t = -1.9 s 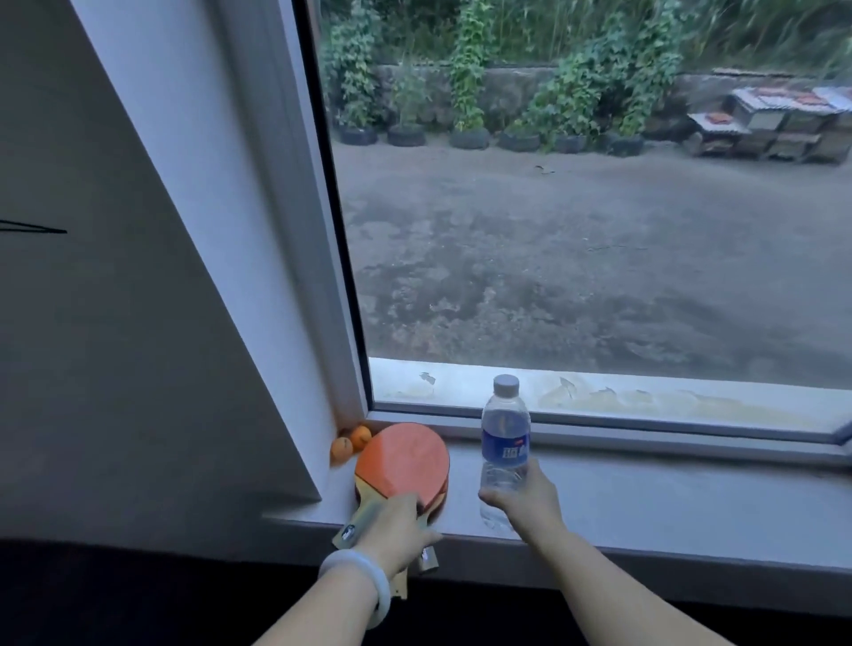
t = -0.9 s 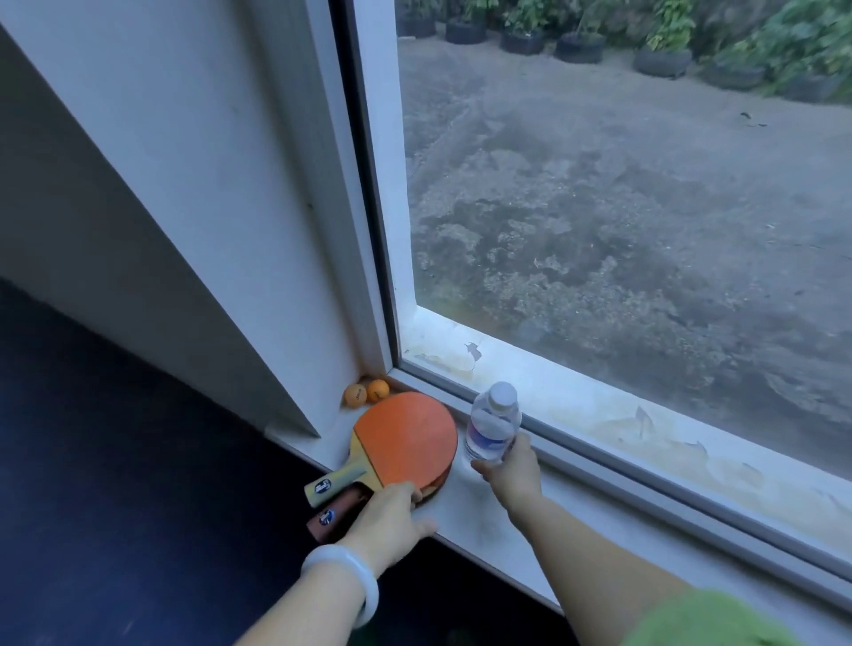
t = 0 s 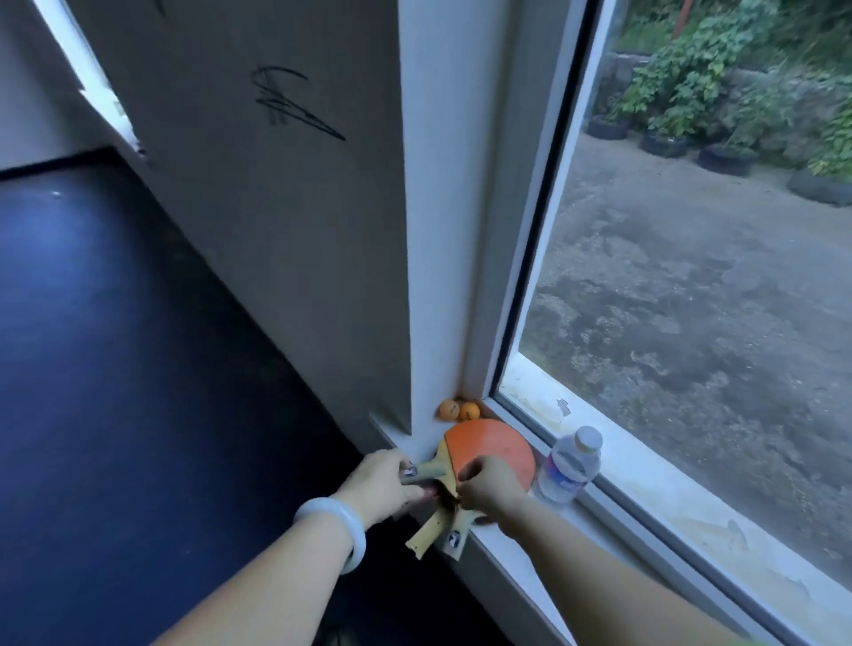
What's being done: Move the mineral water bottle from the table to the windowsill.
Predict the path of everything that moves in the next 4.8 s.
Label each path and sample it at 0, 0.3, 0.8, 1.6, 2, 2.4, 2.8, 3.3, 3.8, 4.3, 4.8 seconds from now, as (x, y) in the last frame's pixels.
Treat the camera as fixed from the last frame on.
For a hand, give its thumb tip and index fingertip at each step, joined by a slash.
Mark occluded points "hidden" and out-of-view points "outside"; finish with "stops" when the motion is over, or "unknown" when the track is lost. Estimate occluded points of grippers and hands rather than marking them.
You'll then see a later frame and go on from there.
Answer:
left hand: (421, 489)/(411, 472) (235, 448)/(221, 430) outside outside outside outside outside outside outside outside outside
right hand: (470, 482)/(468, 478) (292, 432)/(290, 420) outside outside outside outside outside outside outside outside outside

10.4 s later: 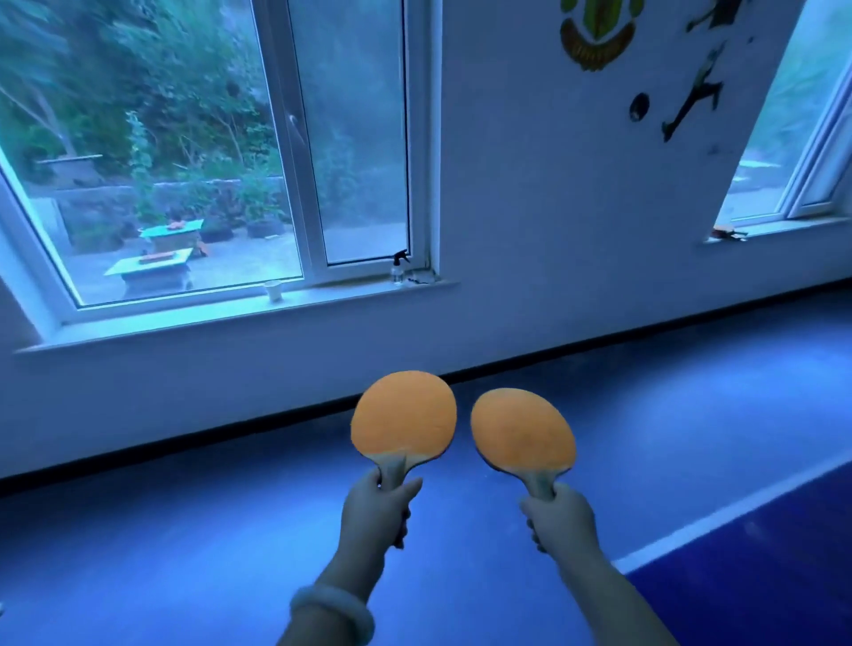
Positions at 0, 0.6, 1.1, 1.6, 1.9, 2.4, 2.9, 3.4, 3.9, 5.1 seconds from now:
orange table tennis paddle: (403, 421) (527, 261) (608, 237) (692, 208) (744, 204) (769, 200) (794, 192) (786, 193) (748, 197) (725, 211)
orange table tennis paddle: (523, 434) (591, 298) (652, 252) (726, 226) (775, 219) (793, 204) (813, 196) (801, 194) (760, 196) (735, 211)
left hand: (414, 484)/(402, 495) (525, 300)/(515, 303) (599, 266)/(589, 267) (683, 233)/(676, 233) (733, 229)/(726, 229) (757, 221)/(751, 221) (784, 212)/(776, 210) (781, 209)/(775, 213) (748, 213)/(745, 214) (727, 227)/(725, 227)
right hand: (527, 510)/(535, 512) (583, 346)/(587, 349) (644, 290)/(647, 291) (717, 268)/(720, 266) (764, 253)/(768, 254) (783, 232)/(788, 233) (800, 221)/(805, 222) (792, 215)/(796, 217) (755, 215)/(756, 214) (734, 230)/(735, 227)

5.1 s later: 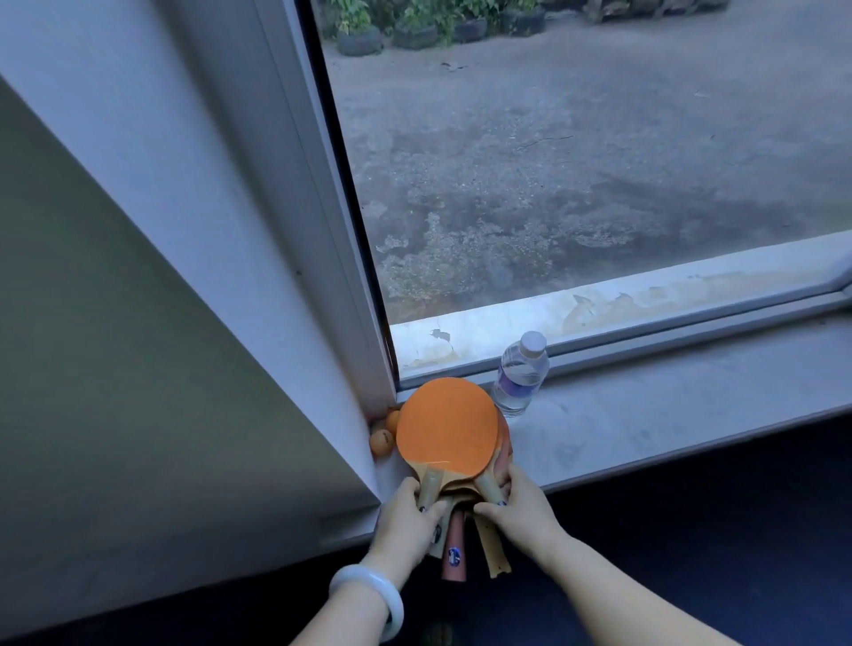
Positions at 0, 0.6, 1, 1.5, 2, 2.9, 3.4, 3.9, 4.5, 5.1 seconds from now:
orange table tennis paddle: (479, 452) (478, 456) (478, 458) (477, 471) (458, 466) stops
left hand: (442, 497)/(429, 498) (452, 493)/(435, 495) (451, 493)/(429, 489) (459, 473)/(441, 465) (721, 555)/(699, 536) unknown
right hand: (476, 510)/(492, 490) (472, 514)/(500, 502) (475, 518)/(501, 506) (500, 550)/(525, 529) outside unknown

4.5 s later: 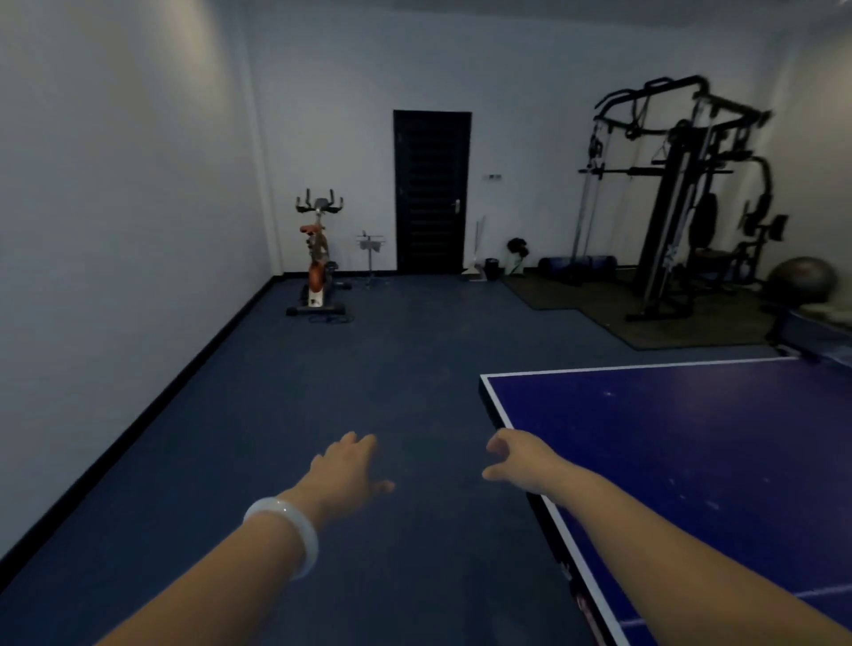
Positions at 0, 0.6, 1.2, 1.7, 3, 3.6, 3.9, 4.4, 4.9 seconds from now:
left hand: (394, 481)/(375, 452) (408, 327)/(404, 314) (446, 285)/(450, 279) (536, 272)/(543, 267) (742, 287)/(756, 286) (815, 304)/(833, 306) (842, 317)/outside outside outside
right hand: (482, 474)/(486, 450) (453, 324)/(461, 318) (476, 300)/(490, 296) (560, 281)/(575, 281) (759, 295)/(772, 298) (819, 312)/(830, 319) (851, 326)/outside outside outside

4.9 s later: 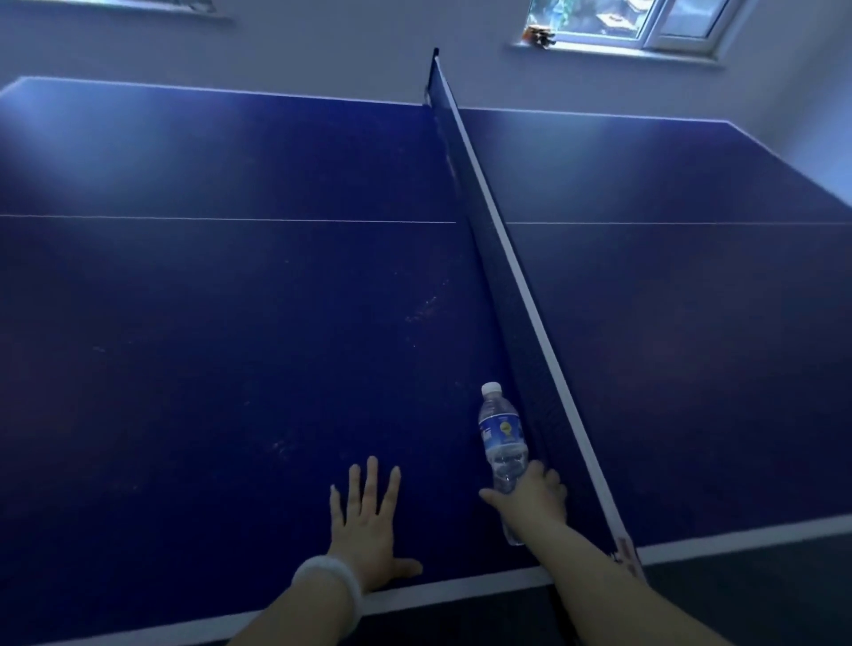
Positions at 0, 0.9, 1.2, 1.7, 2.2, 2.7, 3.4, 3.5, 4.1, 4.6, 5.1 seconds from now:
clear water bottle with blue label: (506, 456) (596, 463) (851, 557) outside outside outside outside outside outside outside outside
left hand: (423, 566)/(392, 465) (434, 546)/(402, 467) (627, 510)/(607, 459) outside outside outside outside outside outside outside outside
right hand: (479, 488)/(529, 468) (543, 492)/(574, 479) (756, 582)/(793, 569) outside outside outside outside outside outside outside outside

